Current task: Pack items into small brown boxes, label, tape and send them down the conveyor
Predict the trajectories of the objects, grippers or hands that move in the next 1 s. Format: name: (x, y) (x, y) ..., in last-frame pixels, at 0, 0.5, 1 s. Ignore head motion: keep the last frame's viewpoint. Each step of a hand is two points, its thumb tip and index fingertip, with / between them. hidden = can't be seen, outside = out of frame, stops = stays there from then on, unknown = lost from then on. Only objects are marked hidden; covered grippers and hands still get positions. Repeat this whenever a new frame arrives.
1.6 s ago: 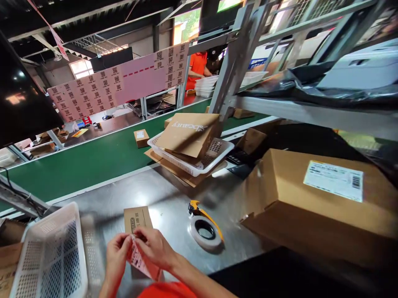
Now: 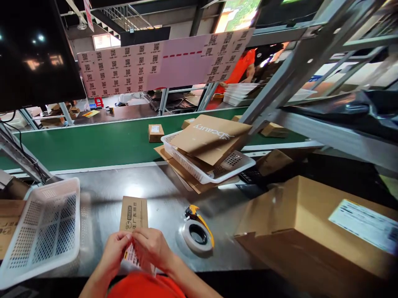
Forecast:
printed shipping label: (136, 258) (144, 264) (138, 234)
right hand: (135, 237)/(134, 241) (134, 240)/(133, 242) (148, 216)/(149, 218)

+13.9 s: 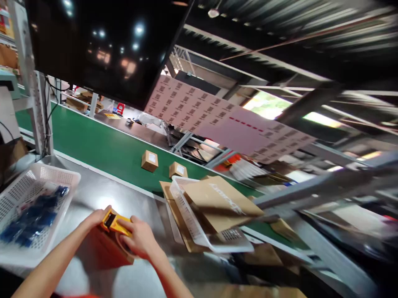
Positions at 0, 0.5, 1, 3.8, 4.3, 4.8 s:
yellow tape dispenser with clear tape roll: (118, 227) (116, 225) (174, 283) (171, 267) stops
red and white printed card: hidden hidden hidden hidden (39, 191) (87, 243)
right hand: (122, 236)/(117, 224) (123, 235)/(120, 224) outside/(175, 274) unknown

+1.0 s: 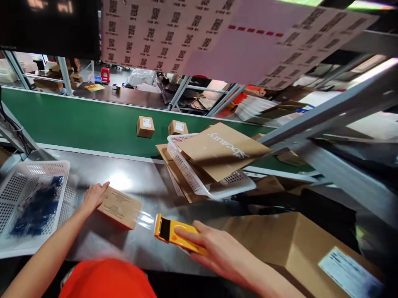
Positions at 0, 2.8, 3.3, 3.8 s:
yellow tape dispenser with clear tape roll: (177, 234) (175, 221) stops
red and white printed card: hidden hidden (33, 192) (84, 227)

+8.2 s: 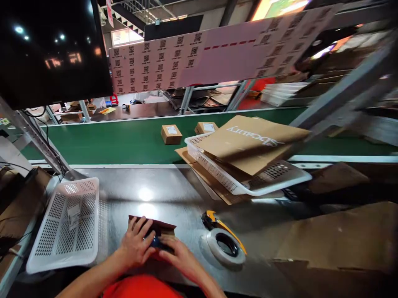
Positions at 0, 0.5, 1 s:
yellow tape dispenser with clear tape roll: (224, 240) (219, 235) (215, 245)
small brown cardboard box: (151, 237) (153, 243) (159, 240)
left hand: (155, 248)/(155, 231) (140, 245)/(147, 232) (142, 240)/(150, 227)
right hand: (160, 251)/(157, 243) (220, 241)/(227, 232) (219, 245)/(219, 228)

